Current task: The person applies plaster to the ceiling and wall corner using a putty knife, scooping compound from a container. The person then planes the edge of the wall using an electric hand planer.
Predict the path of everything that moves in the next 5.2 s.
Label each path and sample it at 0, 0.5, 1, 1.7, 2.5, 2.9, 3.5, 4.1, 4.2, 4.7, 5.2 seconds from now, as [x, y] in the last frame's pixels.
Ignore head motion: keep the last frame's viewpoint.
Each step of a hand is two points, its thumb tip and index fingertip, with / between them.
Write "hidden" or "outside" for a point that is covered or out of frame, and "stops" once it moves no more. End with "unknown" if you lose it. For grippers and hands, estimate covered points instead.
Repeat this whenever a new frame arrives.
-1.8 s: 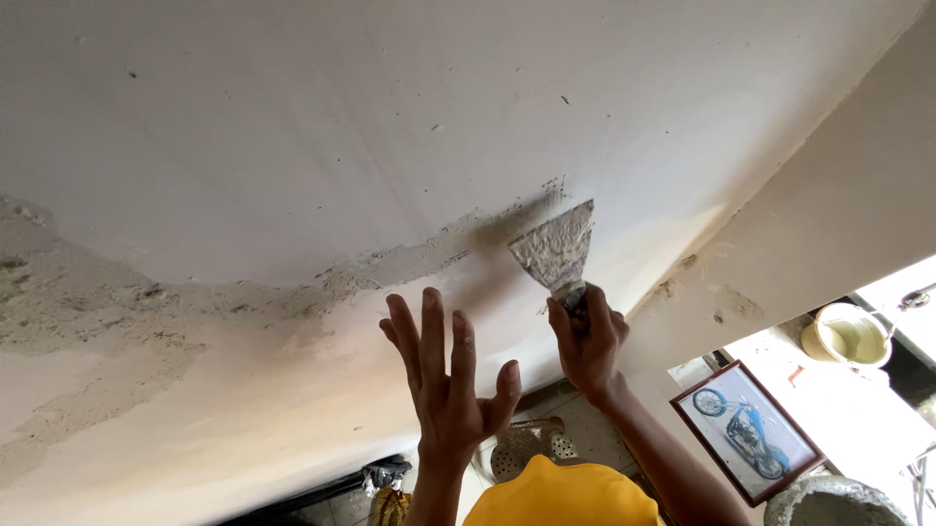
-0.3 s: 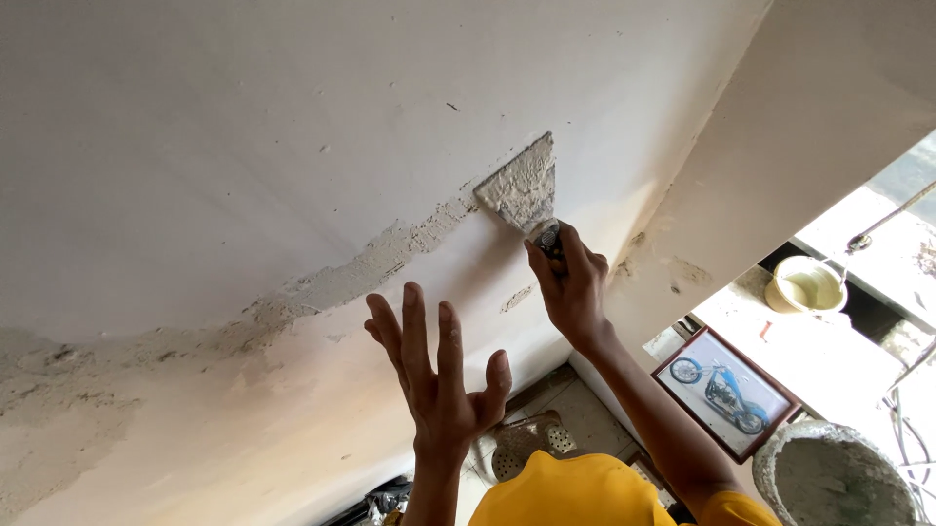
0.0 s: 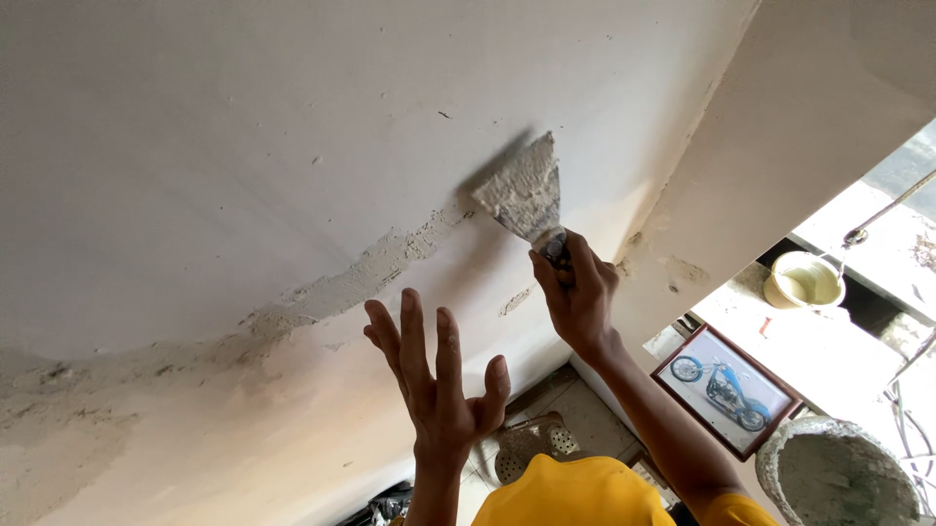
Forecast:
plaster-covered putty knife with black handle: [534, 212] [554, 207] [537, 198] [522, 237] [489, 256] [460, 276] [432, 289] [437, 292] [418, 289] [402, 320] [426, 321]
left hand: [496, 355]/[444, 310] [511, 350]/[465, 301] [509, 341]/[462, 290] [468, 356]/[418, 315] [458, 365]/[408, 329] [425, 388]/[367, 363] [401, 414]/[339, 392] [402, 415]/[339, 392] [402, 417]/[341, 394] [385, 432]/[319, 408] [384, 426]/[321, 401]
right hand: [536, 253]/[546, 247] [550, 246]/[561, 243] [540, 241]/[550, 235] [521, 268]/[536, 274] [484, 281]/[498, 284] [453, 306]/[470, 308] [447, 320]/[447, 327] [449, 325]/[448, 331] [436, 323]/[437, 331] [411, 346]/[420, 355] [433, 351]/[431, 356]

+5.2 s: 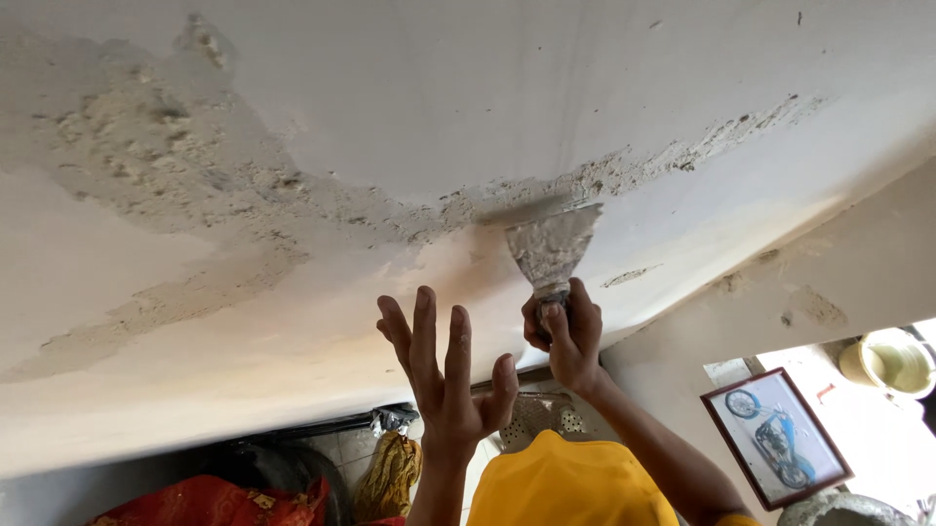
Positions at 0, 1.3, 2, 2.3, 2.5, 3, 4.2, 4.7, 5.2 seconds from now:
plaster-covered putty knife with black handle: [551, 266] [585, 291] [512, 270] [514, 256] [523, 270] [566, 267] [703, 202] [715, 206] [773, 341]
left hand: [502, 353]/[459, 307] [481, 347]/[432, 302] [466, 359]/[416, 314] [474, 355]/[428, 307] [482, 352]/[438, 302] [525, 342]/[490, 284] [664, 326]/[653, 263] [731, 320]/[736, 258] [784, 358]/[826, 312]
right hand: [552, 298]/[543, 302] [548, 335]/[539, 311] [509, 306]/[499, 320] [516, 295]/[503, 310] [523, 303]/[510, 313] [562, 298]/[550, 308] [712, 236]/[685, 262] [725, 242]/[707, 259] [771, 373]/[761, 379]

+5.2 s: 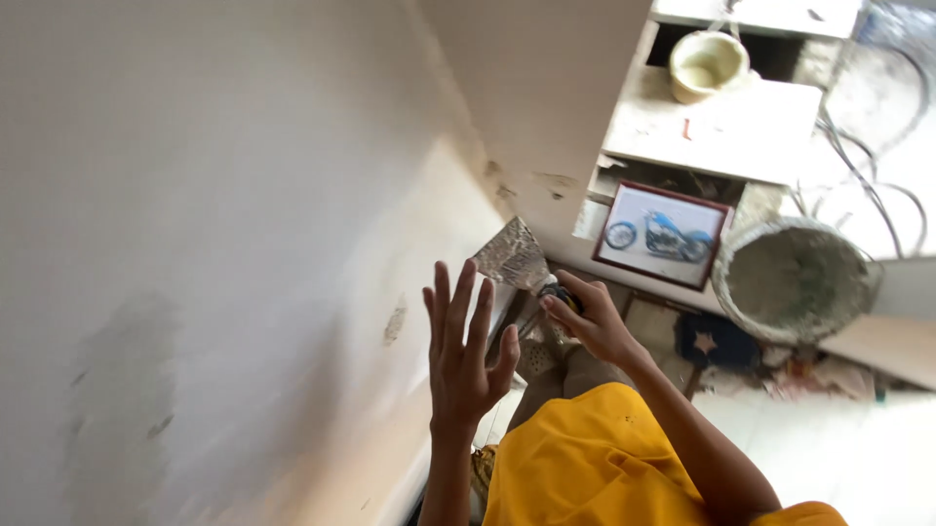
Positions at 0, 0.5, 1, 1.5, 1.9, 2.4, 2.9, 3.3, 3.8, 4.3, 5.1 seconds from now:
plaster-covered putty knife with black handle: [526, 267] [762, 301] [787, 288] [772, 282] [771, 277] [778, 287] [762, 300] [762, 302] [769, 301] [778, 301] [764, 303]
left hand: [510, 324]/[487, 279] [666, 302]/[680, 260] [735, 296]/[740, 253] [754, 322]/[757, 245] stops
right hand: [543, 300]/[548, 302] [758, 336]/[747, 341] [790, 302]/[794, 316] [774, 293]/[783, 302] [773, 290]/[783, 299] [780, 302]/[792, 312] [769, 313]/[781, 324] [767, 315]/[783, 328] [777, 311]/[787, 320] [786, 312]/[801, 320] [774, 314]/[789, 325]

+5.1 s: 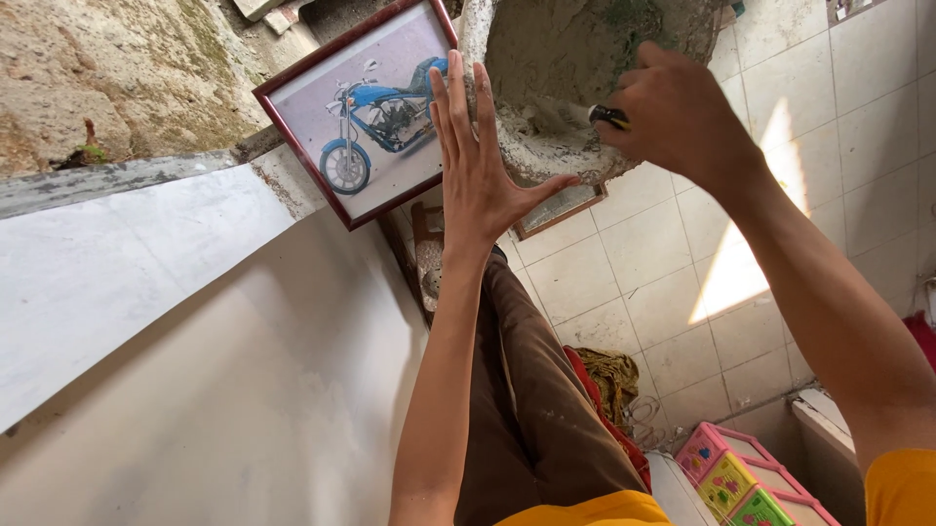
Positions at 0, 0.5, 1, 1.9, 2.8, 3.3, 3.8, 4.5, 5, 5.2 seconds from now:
plaster-covered putty knife with black handle: [576, 114] [627, 105] [508, 352] outside outside outside hidden hidden hidden hidden
left hand: [586, 188]/[483, 74] [557, 212]/[449, 130] outside/[218, 522] unknown
right hand: [600, 123]/[630, 121] [669, 136]/[663, 142] [570, 404]/[546, 399] outside outside outside unknown

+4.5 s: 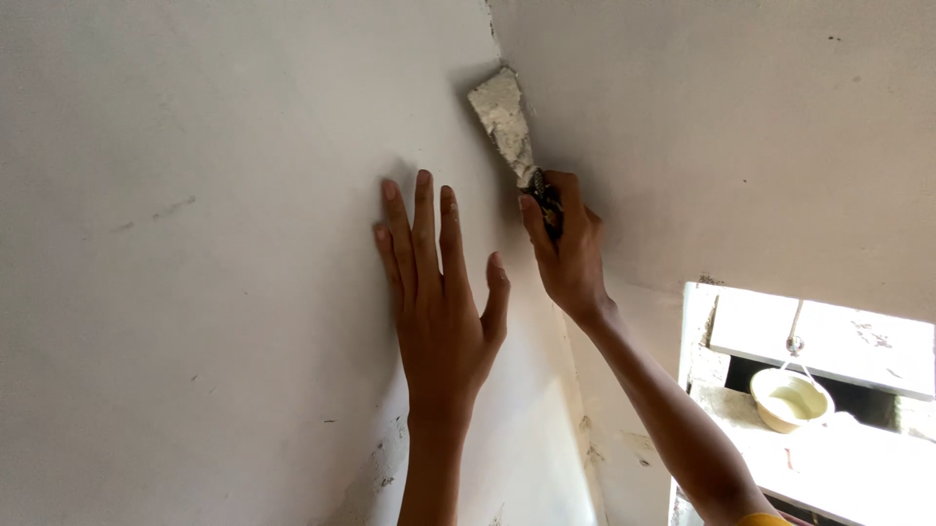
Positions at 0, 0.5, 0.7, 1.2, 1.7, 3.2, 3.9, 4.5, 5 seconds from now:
plaster-covered putty knife with black handle: [513, 149] [517, 139] [513, 161] [516, 160] [510, 150] [485, 72] [503, 105] [496, 51] [489, 102]
left hand: [489, 252]/[441, 186] [506, 237]/[466, 180] [494, 235]/[461, 174] [478, 216]/[440, 153] [467, 232]/[437, 158] [459, 210]/[431, 141] [459, 196]/[427, 122] stops
right hand: [527, 196]/[534, 185] [529, 196]/[536, 193] [526, 212]/[537, 205] [528, 200]/[539, 198] [519, 197]/[528, 192] [502, 135]/[510, 139] [513, 157]/[520, 160] [514, 113]/[517, 107] [505, 162]/[524, 160]

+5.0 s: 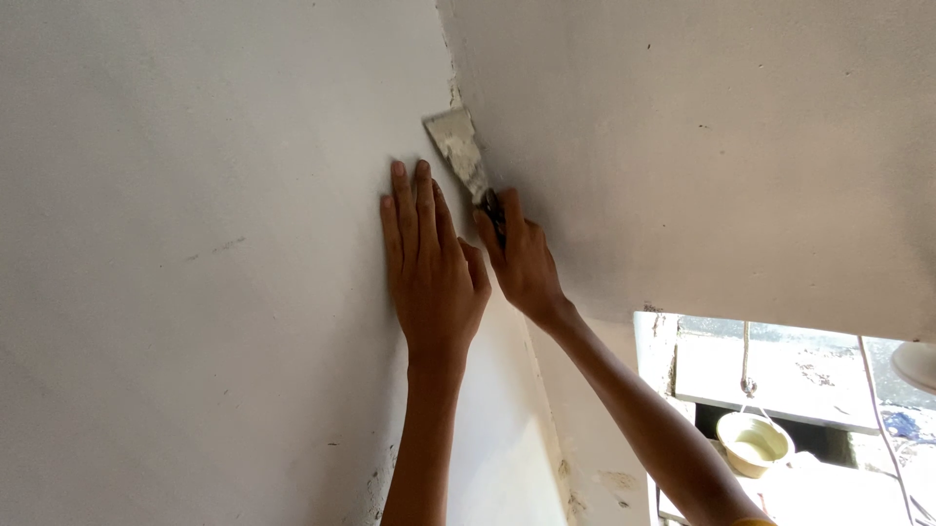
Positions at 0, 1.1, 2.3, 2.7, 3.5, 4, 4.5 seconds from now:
plaster-covered putty knife with black handle: [468, 168] [479, 152] [467, 151] [476, 178] [506, 190] [477, 164] [478, 172]
right hand: [482, 215]/[497, 214] [492, 196]/[489, 203] [478, 193]/[486, 197] [487, 222]/[495, 226] [517, 227]/[517, 239] [489, 212]/[502, 210] [488, 219]/[503, 217]

